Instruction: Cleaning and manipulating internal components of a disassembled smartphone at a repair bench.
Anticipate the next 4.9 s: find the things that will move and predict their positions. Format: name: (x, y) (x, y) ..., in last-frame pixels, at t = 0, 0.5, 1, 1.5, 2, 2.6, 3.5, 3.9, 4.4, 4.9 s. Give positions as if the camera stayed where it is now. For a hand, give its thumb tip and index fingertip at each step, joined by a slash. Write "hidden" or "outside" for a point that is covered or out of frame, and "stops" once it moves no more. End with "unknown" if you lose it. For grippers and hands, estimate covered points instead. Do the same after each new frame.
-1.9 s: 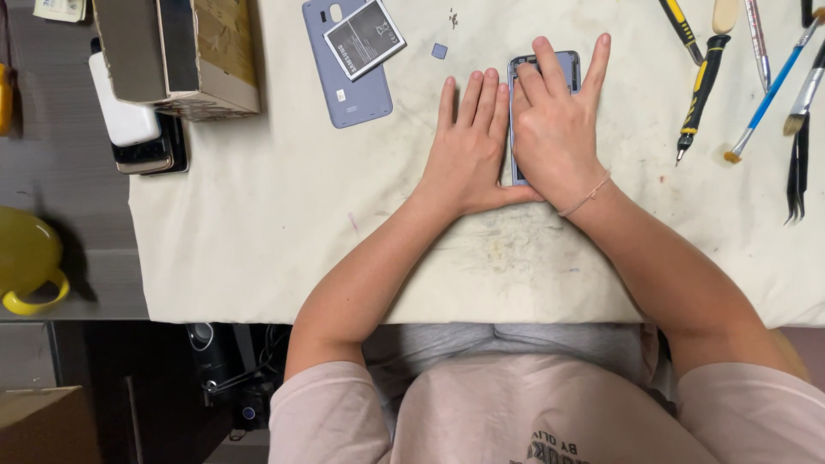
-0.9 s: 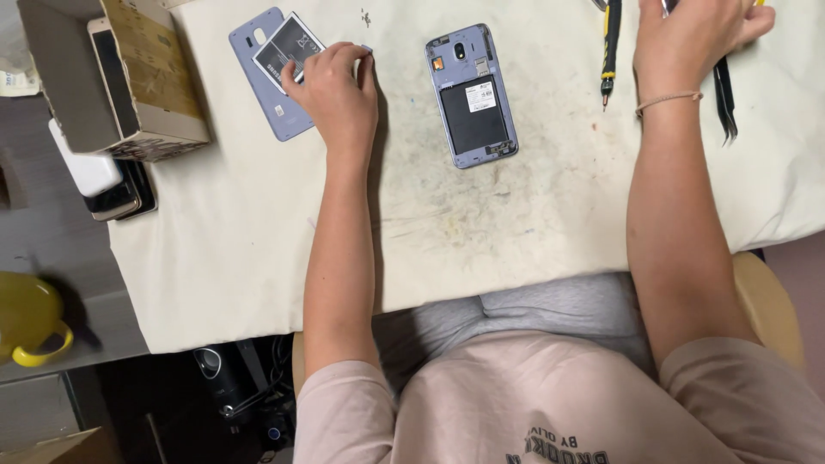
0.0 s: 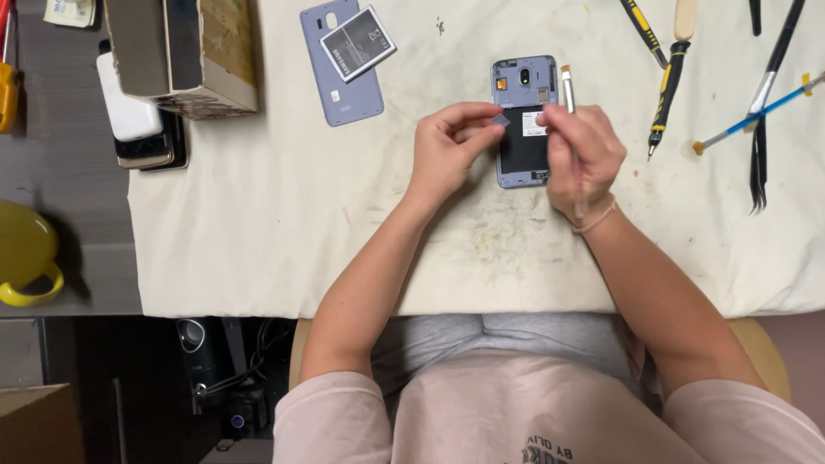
small silver brush with clear pink handle: (572, 129) (554, 160) (559, 172) (545, 164) (550, 170) (557, 159) (563, 153) (566, 153) (572, 158) (571, 157)
left hand: (504, 130)/(495, 108) (512, 142)/(509, 118) (512, 142)/(513, 118) (495, 126)/(501, 102) (496, 127)/(500, 105) (496, 128)/(496, 108) (500, 134)/(500, 117) (501, 138)/(502, 123) (502, 141)/(505, 131) (502, 137)/(507, 123)
right hand: (558, 130)/(544, 110) (517, 141)/(523, 151) (553, 201)/(533, 137) (539, 173)/(532, 150) (554, 172)/(531, 152) (559, 161)/(535, 145) (569, 157)/(544, 134) (573, 154)/(545, 135) (576, 156)/(551, 143) (576, 155)/(551, 140)

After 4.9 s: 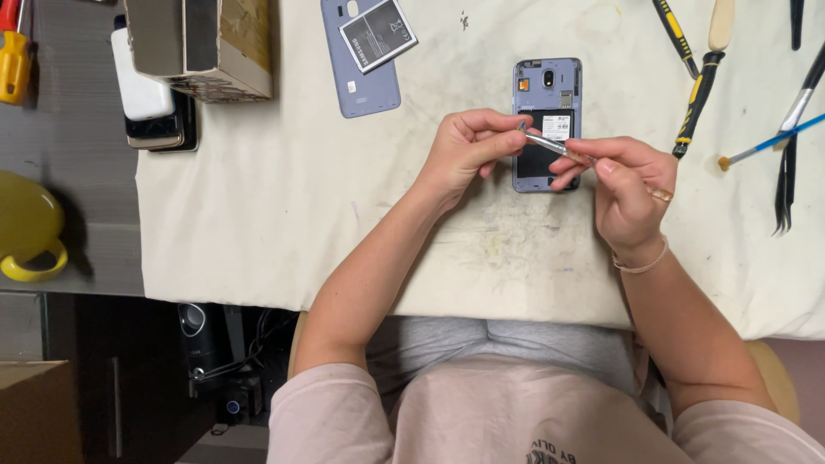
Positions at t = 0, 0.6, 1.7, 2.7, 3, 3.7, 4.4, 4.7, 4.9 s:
small silver brush with clear pink handle: (594, 164) (585, 163) (583, 162) (585, 168) (583, 172) (587, 166) (573, 151) (588, 152) (565, 171)
left hand: (523, 138)/(528, 124) (520, 139)/(525, 118) (517, 141)/(518, 122) (515, 137)/(518, 118) (514, 137)/(515, 119) (517, 142)/(517, 126) (544, 160)/(542, 145) (535, 139)/(541, 122) (510, 120)/(519, 100)
right hand: (599, 162)/(574, 145) (589, 160)/(570, 142) (586, 161)/(566, 143) (584, 164)/(568, 146) (583, 169)/(563, 153) (588, 163)/(565, 147) (538, 164)/(549, 147) (582, 164)/(571, 142) (560, 175)/(549, 148)

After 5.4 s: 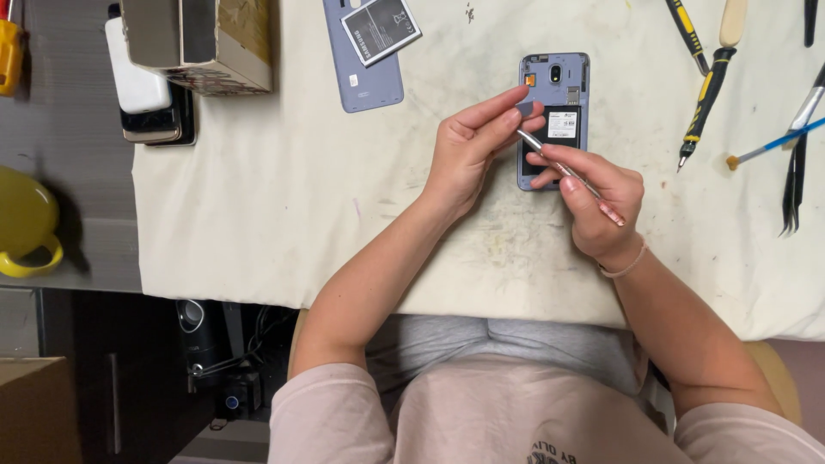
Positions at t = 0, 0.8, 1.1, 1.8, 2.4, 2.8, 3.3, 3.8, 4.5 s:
small blue-gray square phone part: (523, 110) (519, 109) (522, 109) (521, 114) (522, 118) (521, 117) (525, 121) (532, 134) (537, 139)
small silver brush with clear pink handle: (567, 173) (579, 168) (584, 164) (584, 174) (585, 171) (586, 170) (593, 165) (608, 170) (599, 177)
left hand: (518, 116)/(525, 88) (519, 116)/(523, 91) (522, 119)/(535, 96) (521, 124)/(535, 103) (526, 128)/(538, 107) (524, 128)/(536, 107) (526, 133)/(537, 114) (533, 148)/(545, 137) (535, 152)/(547, 136)
right hand: (566, 176)/(545, 151) (585, 179)/(563, 146) (593, 175)/(569, 142) (593, 183)/(566, 153) (595, 181)/(566, 149) (597, 181)/(568, 150) (601, 179)/(573, 149) (615, 180)/(585, 152) (606, 182)/(574, 162)

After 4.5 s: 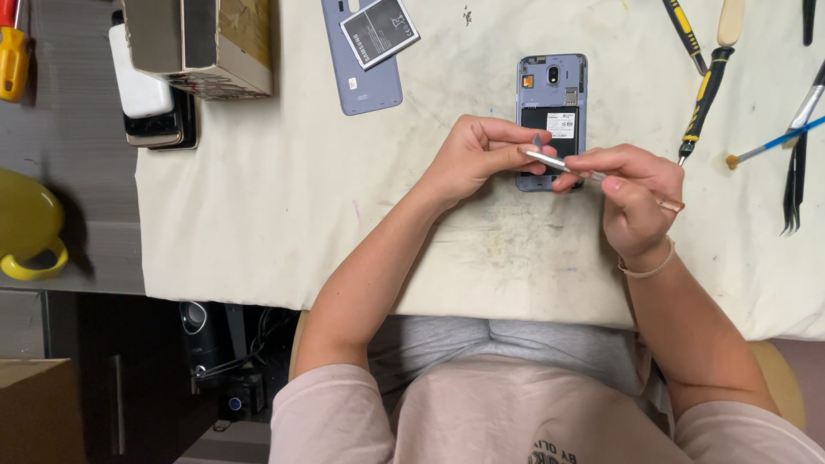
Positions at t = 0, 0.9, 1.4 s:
small blue-gray square phone part: (538, 140) (500, 94) (479, 70)
small silver brush with clear pink handle: (599, 178) (621, 95) (621, 95)
left hand: (535, 153)/(548, 137) (496, 98)/(505, 86) (468, 68)/(489, 73)
right hand: (607, 183)/(575, 163) outside (821, 43)/(800, 81)

